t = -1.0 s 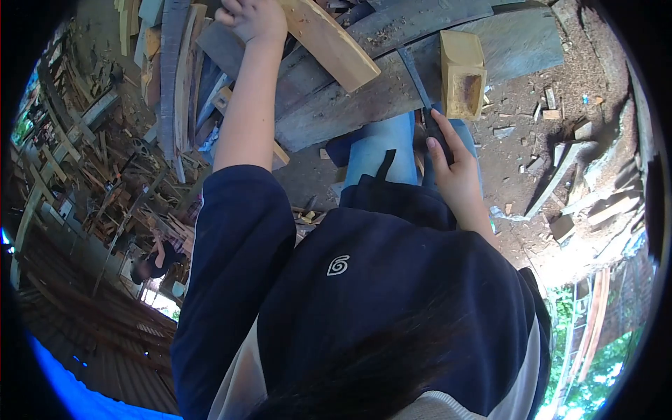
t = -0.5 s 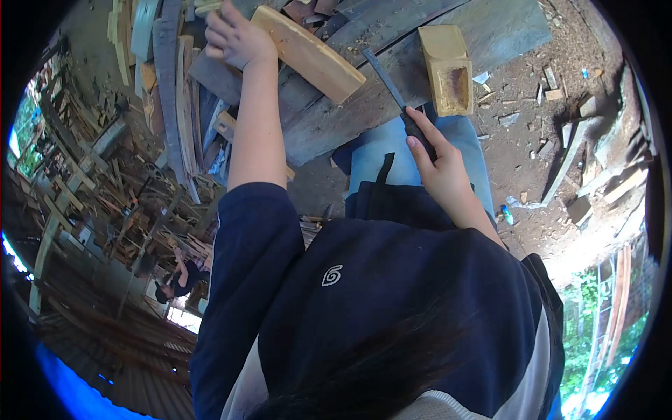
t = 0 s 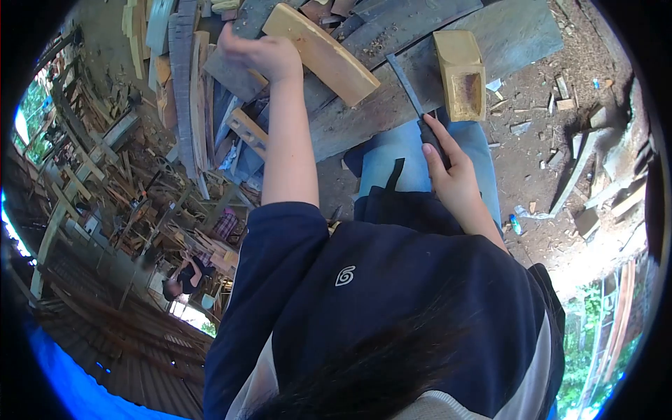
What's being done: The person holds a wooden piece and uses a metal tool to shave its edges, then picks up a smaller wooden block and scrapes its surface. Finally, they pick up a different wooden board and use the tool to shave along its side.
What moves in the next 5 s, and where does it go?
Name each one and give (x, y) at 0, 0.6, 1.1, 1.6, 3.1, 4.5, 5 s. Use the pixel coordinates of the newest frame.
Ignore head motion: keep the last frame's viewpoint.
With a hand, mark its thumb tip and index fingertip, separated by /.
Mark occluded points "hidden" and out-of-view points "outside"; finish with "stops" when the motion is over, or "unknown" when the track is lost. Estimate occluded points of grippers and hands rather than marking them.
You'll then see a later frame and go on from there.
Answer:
light wooden board: (321, 54) (323, 51) (333, 56) (337, 62) (342, 70) stops
metal chisel with black handle: (419, 110) (409, 129) (414, 120) (413, 120) (411, 119) (408, 113) (411, 120)
left hand: (263, 32)/(237, 20) (278, 36)/(263, 33) stops
right hand: (425, 147)/(425, 121) (425, 157)/(416, 135) (427, 140)/(417, 119) (431, 141)/(420, 122) (423, 138)/(412, 120) (423, 145)/(416, 123) (426, 150)/(419, 126)

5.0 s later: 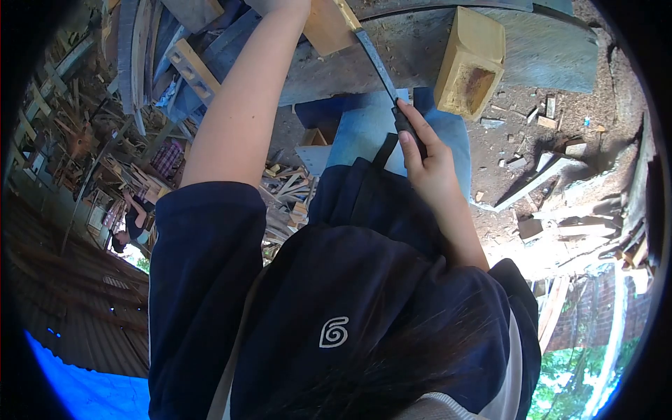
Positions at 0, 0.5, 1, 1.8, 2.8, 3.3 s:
light wooden board: (324, 16) (325, 16) (322, 14) (321, 11) (320, 2) (316, 3)
metal chisel with black handle: (392, 94) (395, 102) (387, 83) (381, 80) (380, 89) (365, 57)
right hand: (400, 135)/(399, 104) (402, 139)/(401, 111) (392, 120)/(396, 86) (387, 117)/(389, 85) (387, 119)/(386, 88) (380, 101)/(380, 68)

